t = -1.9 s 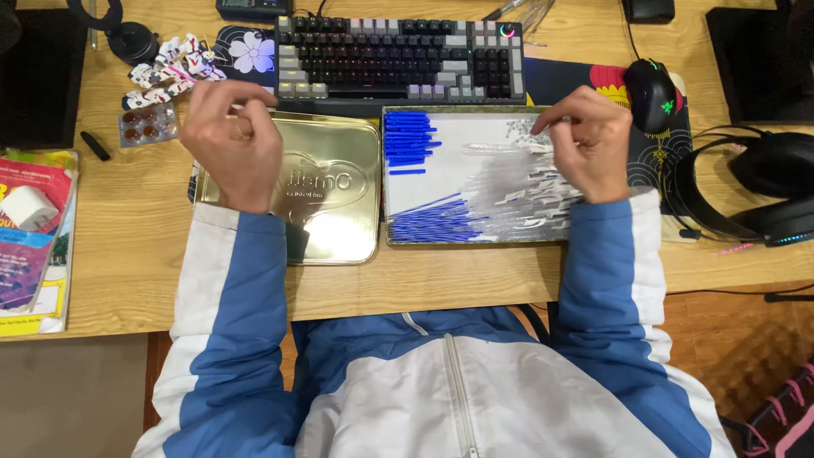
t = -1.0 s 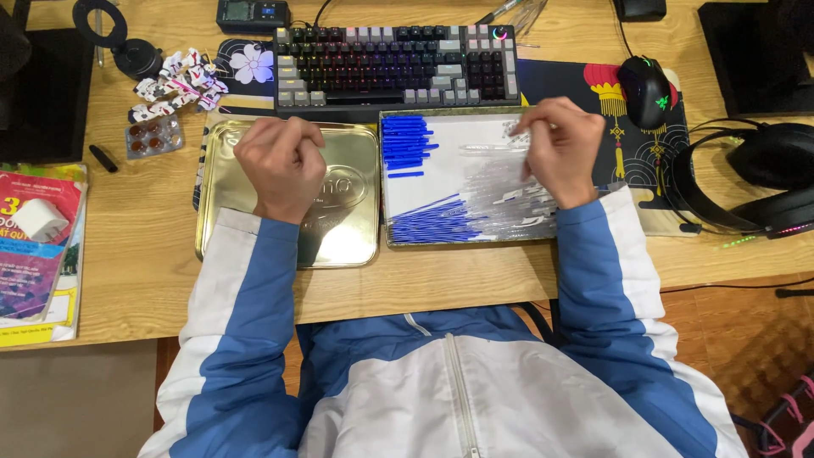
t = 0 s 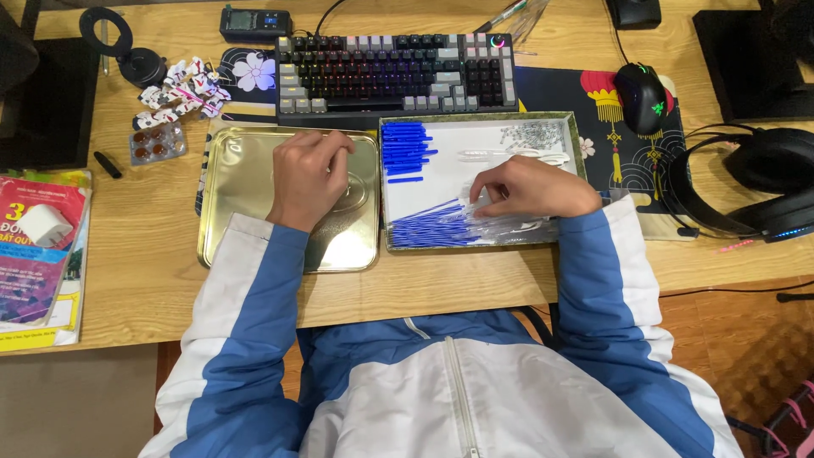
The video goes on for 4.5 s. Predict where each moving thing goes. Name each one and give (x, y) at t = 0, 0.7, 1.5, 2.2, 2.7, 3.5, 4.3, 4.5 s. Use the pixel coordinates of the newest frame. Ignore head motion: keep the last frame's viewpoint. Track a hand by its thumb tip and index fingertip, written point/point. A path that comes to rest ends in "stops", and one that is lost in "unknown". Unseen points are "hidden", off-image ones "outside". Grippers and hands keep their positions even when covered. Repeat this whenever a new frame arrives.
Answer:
clear pen barrel with white clip: hidden (494, 178) (429, 188) (434, 168) (432, 169) (431, 170) (431, 162) (432, 163)
left hand: (337, 147)/(348, 157) (347, 149)/(362, 147) (401, 182)/(413, 170) (408, 176)/(412, 167) (406, 174)/(408, 171) (404, 175)/(407, 175) (400, 171)/(407, 168) (401, 171)/(409, 165)
right hand: (486, 209)/(477, 204) (474, 178)/(465, 173) (444, 193)/(436, 185) (523, 121)/(522, 117) (540, 142)/(535, 133) (541, 133)/(536, 126) (480, 161)/(472, 157) (484, 153)/(477, 149)

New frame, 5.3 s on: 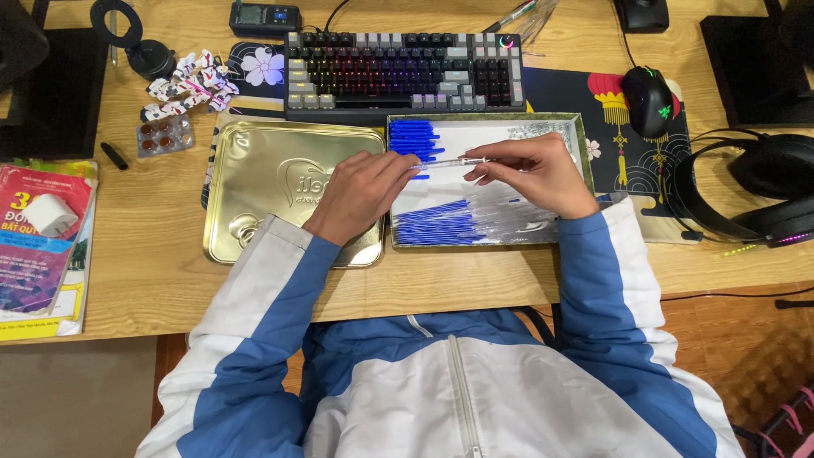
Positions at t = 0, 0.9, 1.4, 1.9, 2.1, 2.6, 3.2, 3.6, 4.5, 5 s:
clear pen barrel with white clip: (440, 164) (433, 165) (434, 166) (432, 164) (432, 162) (426, 152) (425, 148) (425, 150) (430, 157) (430, 156)
thin blue ink refill: hidden hidden hidden (439, 215) (445, 202) (505, 152) (539, 128) (520, 138) (460, 153) (424, 157)
right hand: (476, 170)/(467, 155) (438, 232)/(436, 217) (437, 226)/(438, 221) (435, 219)/(430, 215) (449, 210)/(447, 207) (504, 156)/(508, 150) (558, 124)/(540, 125) (530, 132)/(514, 136) (467, 184)/(467, 127) (428, 224)/(414, 201)

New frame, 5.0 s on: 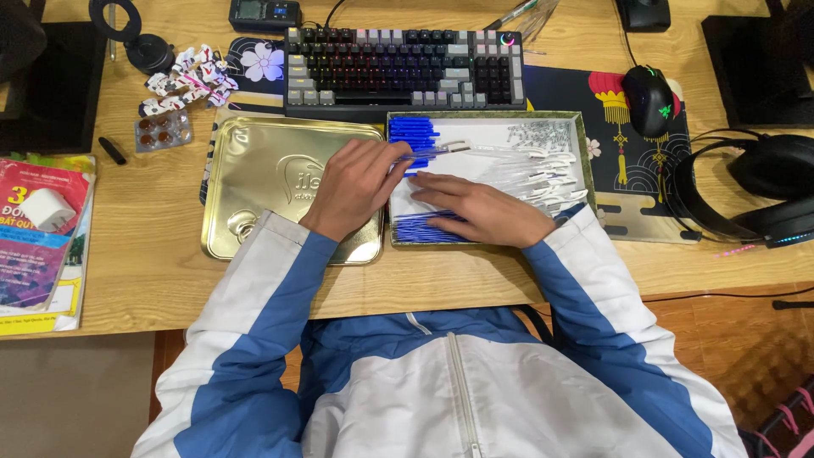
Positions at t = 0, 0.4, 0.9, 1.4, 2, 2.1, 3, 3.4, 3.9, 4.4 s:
blue pen plunger: (411, 176) (413, 175) (423, 179) (430, 188) (442, 190) (447, 192) (507, 135) (507, 137) (494, 146) (476, 164)
left hand: (407, 160)/(414, 150) (405, 159)/(411, 150) (405, 158)/(411, 150) (407, 158)/(413, 150) (408, 161)/(415, 152) (408, 161)/(415, 152) (406, 163)/(413, 153) (407, 163)/(413, 153) (404, 163)/(408, 154) (396, 162)/(394, 164)
right hand: (427, 221)/(412, 198) (433, 213)/(418, 193) (432, 205)/(421, 198) (438, 199)/(433, 198) (447, 198)/(456, 192) (445, 199)/(456, 192) (497, 136)/(503, 131) (497, 135)/(497, 134) (481, 149)/(482, 147) (460, 169)/(457, 173)

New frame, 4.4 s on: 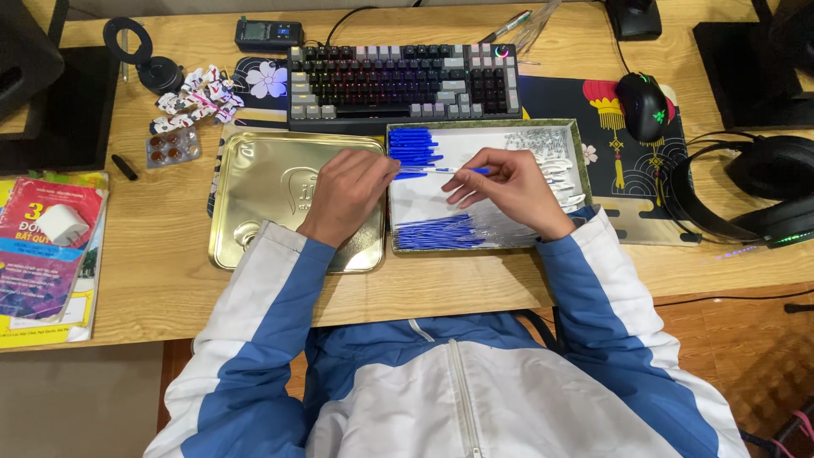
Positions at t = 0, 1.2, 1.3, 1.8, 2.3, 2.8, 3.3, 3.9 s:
clear pen barrel with white clip: (422, 170) (421, 177) (418, 171) (422, 178) (423, 185) (425, 189) (431, 198) (339, 127)
thin blue ink refill: (417, 170) (416, 175) (413, 170) (417, 176) (418, 184) (419, 187) (424, 195) hidden
blue pen plunger: (471, 170) (457, 186) (452, 175) (450, 184) (456, 194) (455, 198) (463, 214) (337, 115)
left hand: (395, 171)/(393, 173) (397, 173)/(393, 174) (392, 171)/(386, 170) (395, 178)/(391, 180) (401, 181)/(395, 184) (405, 184)/(403, 188) (412, 187)/(406, 191) (356, 168)/(337, 121)
right hand: (457, 176)/(455, 180) (459, 196)/(451, 182) (460, 184)/(452, 173) (454, 182)/(444, 183) (460, 197)/(435, 189) (457, 200)/(436, 187) (443, 217)/(427, 200) (451, 187)/(431, 175)

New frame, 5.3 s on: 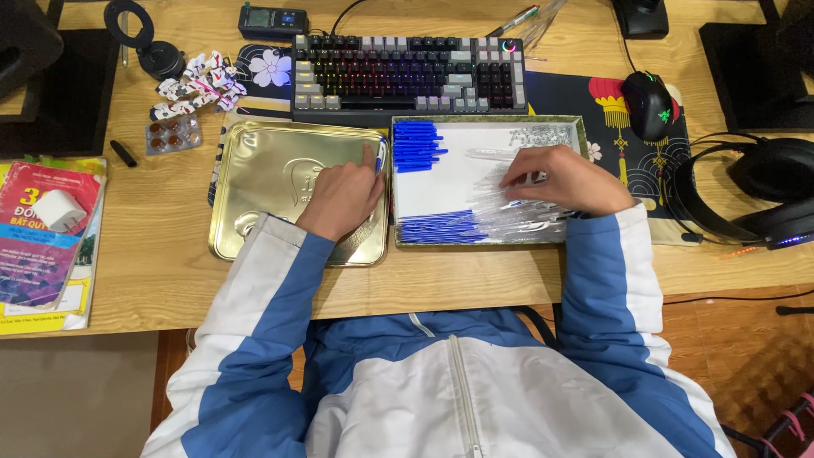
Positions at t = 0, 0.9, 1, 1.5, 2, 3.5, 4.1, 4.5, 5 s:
clear pen barrel with white clip: hidden hidden hidden hidden (513, 185) (445, 164) (447, 161) (446, 157) (436, 145)
left hand: (384, 179)/(365, 150) (388, 170)/(391, 149) (387, 169)/(390, 150) (387, 164)/(383, 161) (393, 164)/(388, 165) (412, 174)/(426, 164) (412, 172)/(421, 166) (409, 170)/(416, 164) (404, 162)/(411, 154)
right hand: (508, 194)/(499, 187) (507, 194)/(505, 184) (507, 193)/(505, 183) (508, 193)/(509, 187) (505, 190)/(503, 183) (484, 159)/(470, 153) (534, 135)/(522, 131) (536, 137)/(525, 130) (565, 138)/(559, 119)

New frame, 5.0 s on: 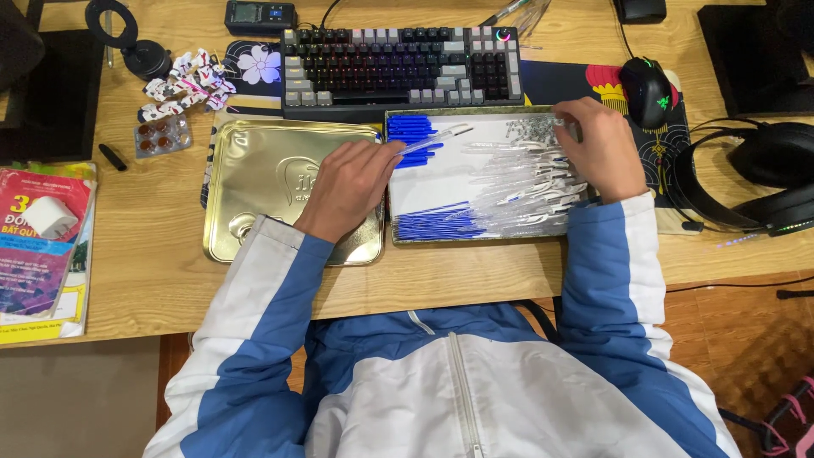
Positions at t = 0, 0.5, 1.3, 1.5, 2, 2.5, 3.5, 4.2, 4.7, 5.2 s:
clear pen barrel with white clip: (430, 140) (429, 139) (436, 151) (437, 156) (441, 151) (441, 153) (440, 154) (439, 152) (442, 163) (440, 153)
left hand: (397, 158)/(405, 150) (396, 156)/(404, 148) (399, 165)/(409, 156) (404, 169)/(412, 158) (405, 168)/(413, 158) (403, 169)/(413, 159) (404, 168)/(411, 160) (404, 168)/(414, 159) (405, 170)/(418, 161) (404, 167)/(411, 158)
right hand: (562, 129)/(555, 110) (552, 140)/(546, 127) (489, 161)/(476, 150) (474, 173)/(459, 158) (497, 139)/(486, 131) (500, 141)/(488, 137) (496, 145)/(485, 142) (496, 145)/(484, 139) (486, 150)/(473, 142) (496, 147)/(483, 143)

